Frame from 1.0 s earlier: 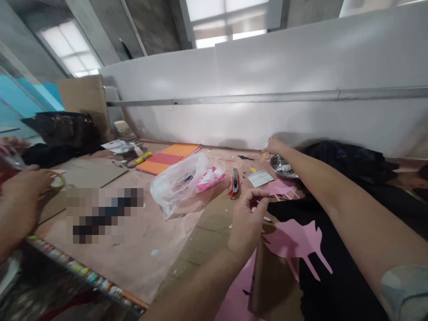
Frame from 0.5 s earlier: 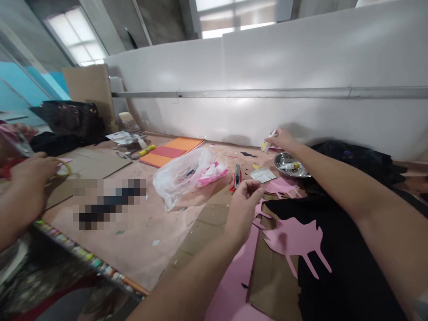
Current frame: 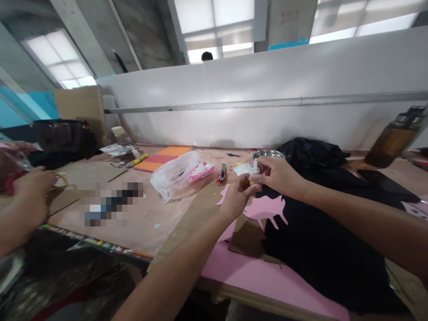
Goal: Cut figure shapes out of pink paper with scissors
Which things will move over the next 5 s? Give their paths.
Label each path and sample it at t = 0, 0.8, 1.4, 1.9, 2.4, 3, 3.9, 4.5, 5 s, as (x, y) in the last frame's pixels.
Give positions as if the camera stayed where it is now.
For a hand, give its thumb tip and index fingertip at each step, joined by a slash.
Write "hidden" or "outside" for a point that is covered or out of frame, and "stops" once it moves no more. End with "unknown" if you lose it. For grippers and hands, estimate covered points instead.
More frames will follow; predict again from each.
small white glue bottle: (254, 174) (278, 190) (293, 203) (306, 200) (304, 211) (308, 214) (310, 214) (310, 214) (322, 228)
scissors with red and yellow handles: hidden outside outside (373, 195) (337, 201) (338, 204) (338, 190) (337, 201) (347, 186)
left hand: (268, 184)/(258, 185) (290, 204)/(283, 200) (308, 211)/(301, 200) (319, 194)/(311, 195) (321, 208)/(310, 206) (323, 210)/(310, 209) (327, 212)/(317, 211) (321, 206)/(312, 203) (332, 215)/(322, 210)
right hand: (252, 177)/(261, 177) (421, 224)/(409, 212) unknown

